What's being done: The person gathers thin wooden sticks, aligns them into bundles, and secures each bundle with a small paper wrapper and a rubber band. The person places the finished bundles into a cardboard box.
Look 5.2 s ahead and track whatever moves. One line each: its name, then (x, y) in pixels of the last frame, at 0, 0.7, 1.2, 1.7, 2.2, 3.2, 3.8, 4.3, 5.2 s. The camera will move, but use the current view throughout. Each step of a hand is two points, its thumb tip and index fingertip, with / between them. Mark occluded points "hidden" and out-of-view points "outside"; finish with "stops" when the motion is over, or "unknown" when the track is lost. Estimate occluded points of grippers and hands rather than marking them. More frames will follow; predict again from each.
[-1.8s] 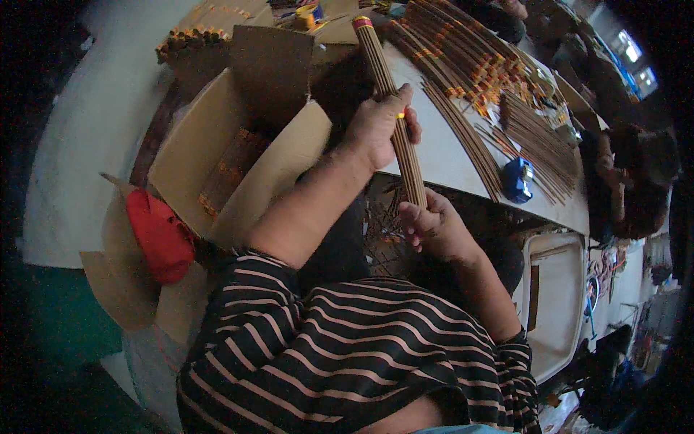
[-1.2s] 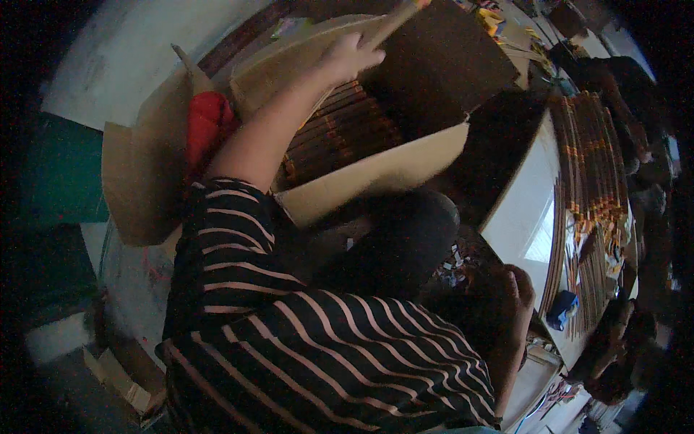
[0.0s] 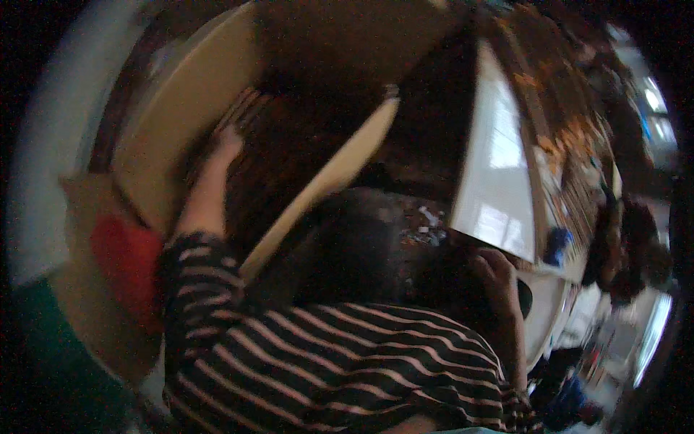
bunch of loose wooden sticks: hidden hidden (570, 190) (570, 186) (574, 189) (556, 250) (595, 196) (579, 174) (573, 169)
left hand: (232, 134)/(230, 120) (520, 166)/(520, 157) (530, 182)/(529, 178) (526, 180)/(525, 178) (526, 183)/(525, 182) (583, 202)/(580, 198) (631, 237)/(639, 200) (607, 215)/(609, 198) (607, 217)/(614, 186)
right hand: (476, 257)/(475, 253) (565, 250)/(565, 244) (572, 209)/(580, 194) (574, 210)/(578, 199) (579, 206)/(581, 199) (547, 260)/(542, 256) (552, 216)/(557, 200) (528, 199)/(533, 177) (526, 195)/(531, 174)

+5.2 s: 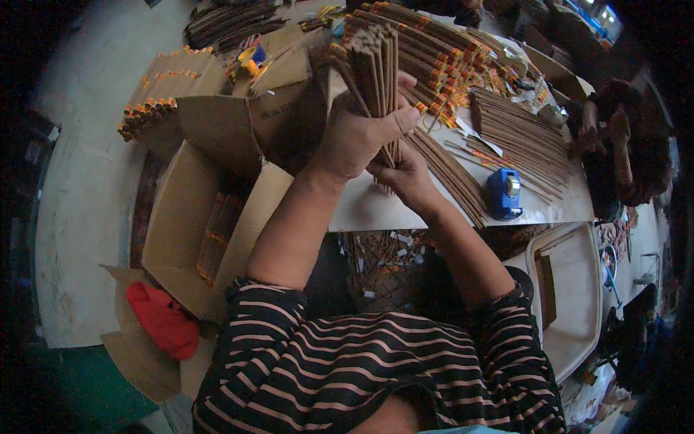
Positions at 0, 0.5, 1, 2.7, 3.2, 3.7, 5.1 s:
bunch of loose wooden sticks: (382, 114) (372, 113) (368, 180) (376, 188) (376, 189) (377, 190) (390, 191)
left hand: (414, 116)/(409, 83) (400, 106)/(394, 92) (364, 143)/(360, 132) (353, 172)/(376, 134) (362, 163)/(376, 136) (364, 164)/(377, 136) (381, 163)/(389, 150)
right hand: (369, 168)/(369, 149) (367, 177)/(372, 159) (378, 241)/(383, 224) (398, 224)/(382, 222) (395, 232)/(380, 224) (399, 231)/(386, 223) (417, 223)/(404, 216)

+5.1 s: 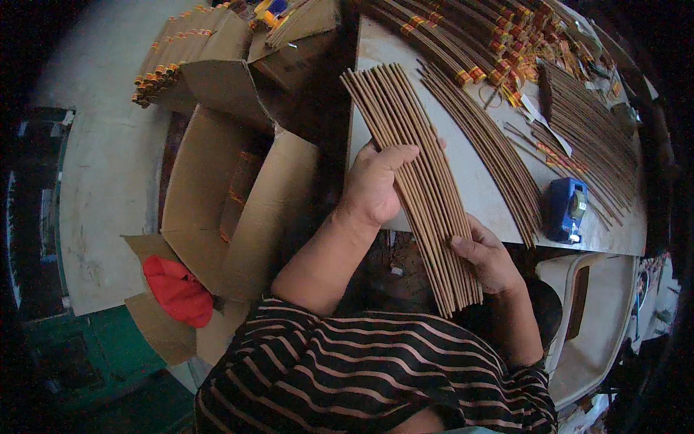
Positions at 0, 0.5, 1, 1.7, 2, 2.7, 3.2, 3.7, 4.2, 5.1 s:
bunch of loose wooden sticks: (425, 187) (427, 188) (430, 194) (429, 195) (428, 200) (419, 195) (422, 203) (418, 212) (411, 205) (413, 199)
left hand: (415, 150)/(429, 131) (402, 148)/(412, 127) (394, 153)/(413, 133) (407, 144)/(418, 127) (419, 145)/(421, 133) (418, 147)/(417, 143) (408, 147)/(411, 148) (393, 144)/(398, 146) (398, 148)/(401, 142) (394, 148)/(419, 131)
right hand: (452, 236)/(440, 217) (464, 230)/(441, 219) (469, 228)/(445, 217) (461, 233)/(440, 229) (457, 239)/(431, 236) (449, 230)/(453, 232) (505, 296)/(511, 293) (540, 424)/(544, 418) (454, 246)/(452, 232) (428, 235)/(420, 222)

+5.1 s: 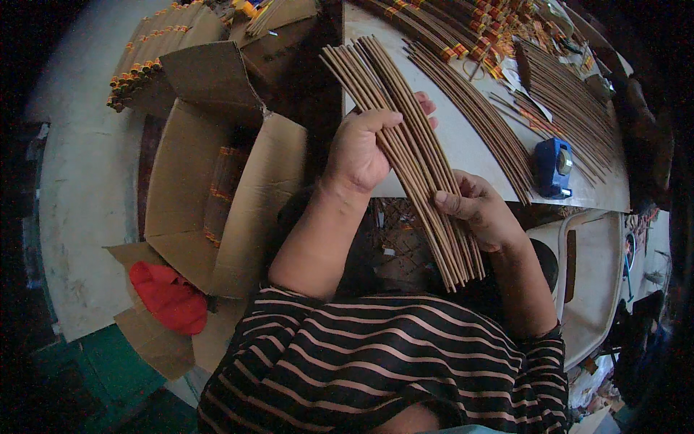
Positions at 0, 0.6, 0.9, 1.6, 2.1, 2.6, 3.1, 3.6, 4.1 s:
bunch of loose wooden sticks: (418, 161) (418, 159) (415, 161) (417, 163) (415, 158) (432, 38) (415, 42) (386, 143) (349, 154)
left hand: (396, 113)/(416, 97) (383, 125)/(417, 92) (389, 120)/(418, 93) (383, 126)/(420, 90) (397, 93)/(411, 86) (497, 61)/outside (464, 53)/(446, 20) (389, 57)/(388, 84) (355, 124)/(352, 155)
right hand: (437, 193)/(425, 185) (446, 187)/(430, 183) (434, 193)/(420, 184) (436, 195)/(423, 185) (427, 190)/(423, 183) (414, 117)/(422, 91) (407, 124)/(412, 109) (401, 216)/(410, 205) (379, 238)/(384, 220)

